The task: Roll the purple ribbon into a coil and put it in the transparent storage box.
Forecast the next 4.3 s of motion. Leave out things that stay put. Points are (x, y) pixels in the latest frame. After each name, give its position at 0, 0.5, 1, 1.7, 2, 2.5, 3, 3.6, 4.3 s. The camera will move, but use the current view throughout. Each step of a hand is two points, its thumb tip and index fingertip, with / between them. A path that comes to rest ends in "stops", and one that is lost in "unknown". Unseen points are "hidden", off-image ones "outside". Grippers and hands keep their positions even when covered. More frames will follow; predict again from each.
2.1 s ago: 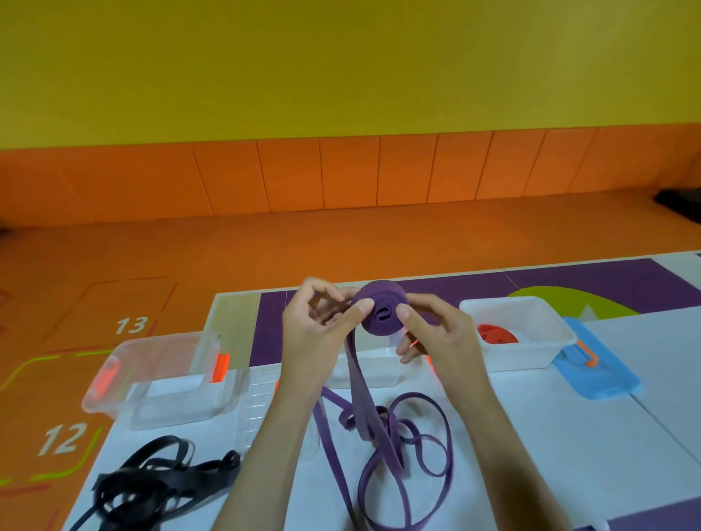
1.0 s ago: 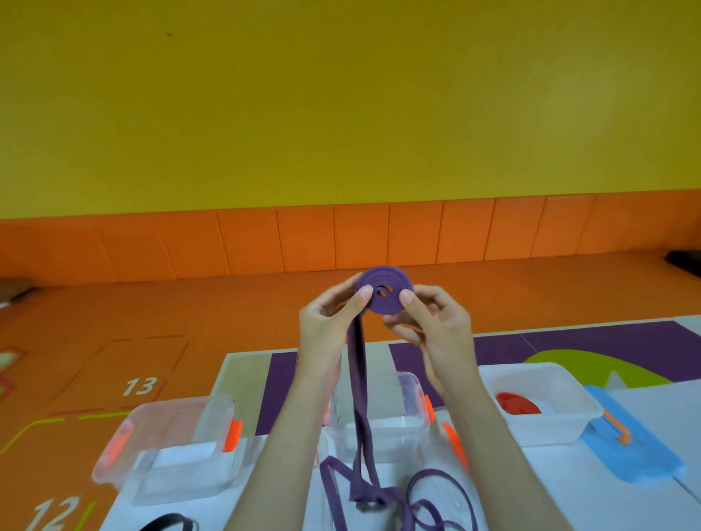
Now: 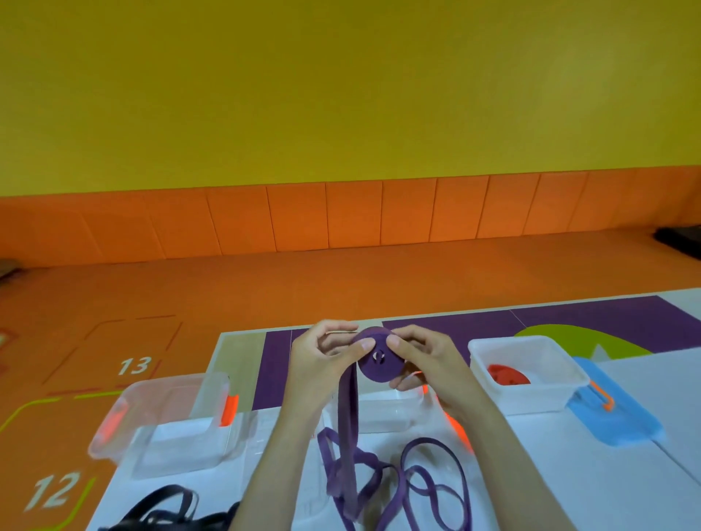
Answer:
purple ribbon: (378, 357) (370, 380) (371, 372) (368, 366) (377, 348) (370, 343) (368, 347) (373, 354) (362, 367)
left hand: (370, 340)/(358, 327) (369, 366)/(364, 356) (360, 369)/(355, 349) (357, 363)/(351, 357) (363, 345)/(358, 332) (355, 333)/(352, 328) (354, 345)/(350, 328) (359, 349)/(347, 315) (346, 342)/(347, 337)
right hand: (389, 333)/(383, 337) (381, 357)/(371, 360) (389, 349)/(375, 360) (385, 358)/(376, 363) (394, 338)/(389, 333) (386, 339)/(382, 331) (382, 350)/(377, 341) (388, 349)/(384, 339) (362, 389)/(369, 359)

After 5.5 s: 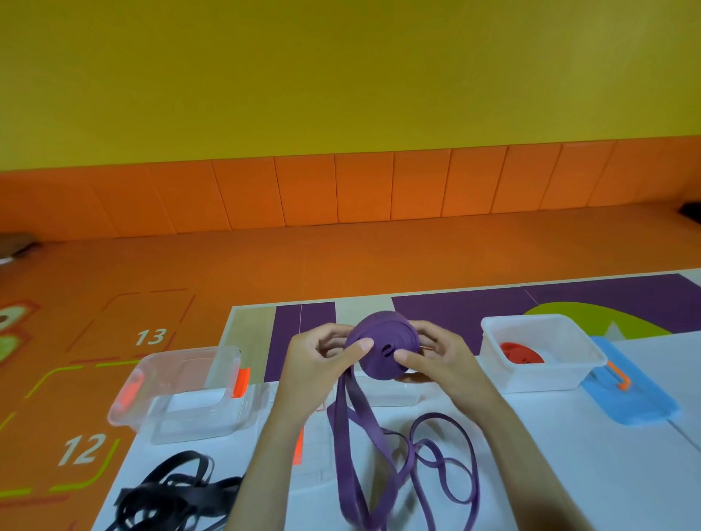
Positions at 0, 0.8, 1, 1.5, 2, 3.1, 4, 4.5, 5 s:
purple ribbon: (383, 347) (373, 362) (371, 366) (375, 364) (379, 355) (380, 380) (409, 357) (400, 350) (393, 357)
left hand: (369, 338)/(364, 329) (364, 345)/(360, 336) (366, 350)/(363, 340) (366, 355)/(360, 343) (364, 343)/(360, 335) (362, 361)/(364, 350) (341, 405)/(348, 385) (308, 358)/(310, 349) (367, 359)/(350, 298)
right hand: (398, 345)/(394, 329) (394, 343)/(388, 334) (393, 345)/(389, 339) (383, 359)/(378, 344) (395, 342)/(385, 337) (391, 352)/(383, 351) (423, 347)/(420, 345) (417, 344)/(411, 340) (409, 356)/(404, 340)

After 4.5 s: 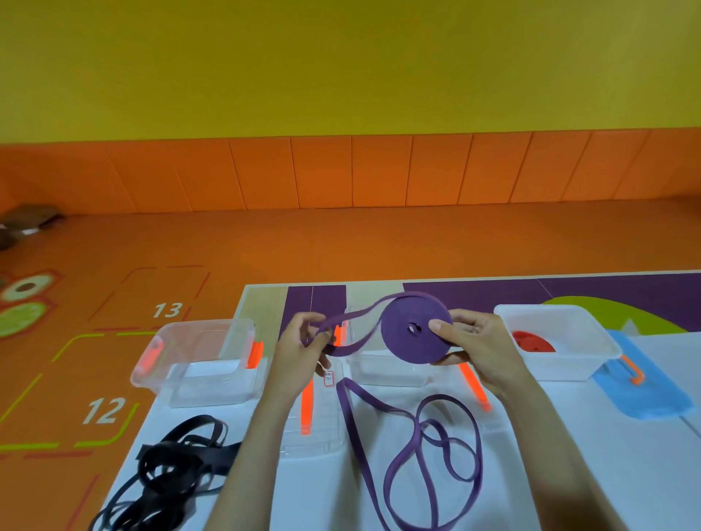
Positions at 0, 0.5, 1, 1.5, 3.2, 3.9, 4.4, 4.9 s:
purple ribbon: (414, 328) (407, 334) (406, 361) (407, 352) (391, 330) (388, 345) (388, 358) (389, 361)
left hand: (322, 332)/(324, 324) (382, 332)/(368, 274) (399, 341)/(394, 318) (378, 351)/(365, 339) (378, 324)/(365, 318) (380, 330)/(377, 332) (379, 351)/(377, 346) (376, 362)/(368, 350)
right hand: (431, 322)/(426, 319) (424, 333)/(419, 317) (421, 349)/(416, 339) (428, 339)/(420, 335) (412, 329)/(411, 329) (398, 350)/(401, 358) (395, 361)/(397, 365) (400, 360)/(405, 364)

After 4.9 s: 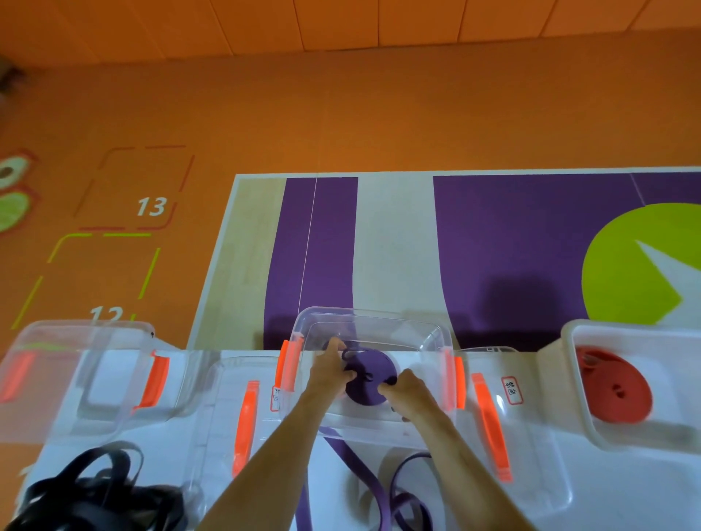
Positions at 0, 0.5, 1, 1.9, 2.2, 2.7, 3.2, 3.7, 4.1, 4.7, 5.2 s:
purple ribbon: (369, 377) (371, 380) (371, 381) (352, 423) stops
purple ribbon: (381, 493) (381, 493) (381, 493) (381, 493) (396, 515) (395, 522) outside outside outside outside outside
left hand: (349, 376)/(341, 353) (352, 382)/(341, 363) (346, 380)/(337, 371) outside outside outside outside outside outside outside outside
right hand: (383, 388)/(392, 389) (387, 390)/(399, 396) (388, 386)/(395, 378) outside/(367, 529) outside outside outside outside outside outside outside

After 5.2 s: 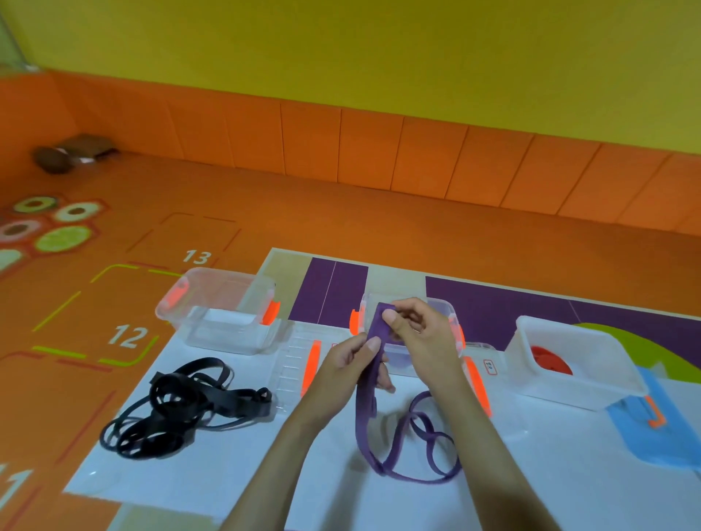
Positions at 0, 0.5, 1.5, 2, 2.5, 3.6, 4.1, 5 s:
purple ribbon: (370, 405) (380, 419) (373, 401) (379, 415) (371, 394) (372, 407) (371, 400) (400, 303)
left hand: (376, 337)/(383, 359) (383, 352)/(371, 340) (385, 344)/(381, 327) (393, 340)/(380, 308) (385, 350)/(381, 325) (384, 355)/(387, 333) (384, 359)/(370, 338) (410, 230)/(409, 200)
right hand: (384, 312)/(386, 312) (392, 321)/(391, 319) (394, 325)/(392, 331) (383, 332)/(376, 346) (376, 333)/(367, 345) (384, 343)/(388, 341) (388, 352)/(386, 351) (435, 212)/(426, 219)

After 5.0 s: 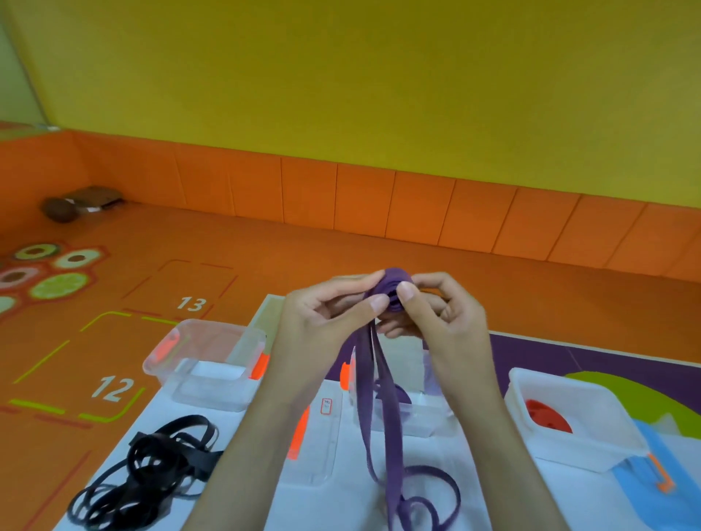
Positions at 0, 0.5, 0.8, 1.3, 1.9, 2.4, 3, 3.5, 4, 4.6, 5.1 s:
purple ribbon: (378, 367) (364, 408) (344, 450) (347, 450) (363, 463) (359, 461) (355, 458) (358, 442) (367, 442) (376, 445) (377, 446)
left hand: (382, 300)/(382, 272) (382, 342)/(381, 324) (365, 374)/(375, 363) (369, 392)/(363, 365) (379, 408)/(377, 387) (372, 413)/(368, 393) (372, 414)/(370, 399) (371, 420)/(369, 399) (378, 424)/(377, 405) (381, 434)/(382, 424) (380, 433)/(383, 417)
right hand: (404, 284)/(397, 289) (405, 330)/(401, 333) (378, 369)/(381, 380) (382, 381)/(368, 377) (370, 402)/(376, 395) (377, 399)/(386, 397) (369, 401)/(372, 410) (374, 403)/(374, 416) (380, 404)/(370, 411) (392, 405)/(382, 428) (379, 410)/(381, 424)

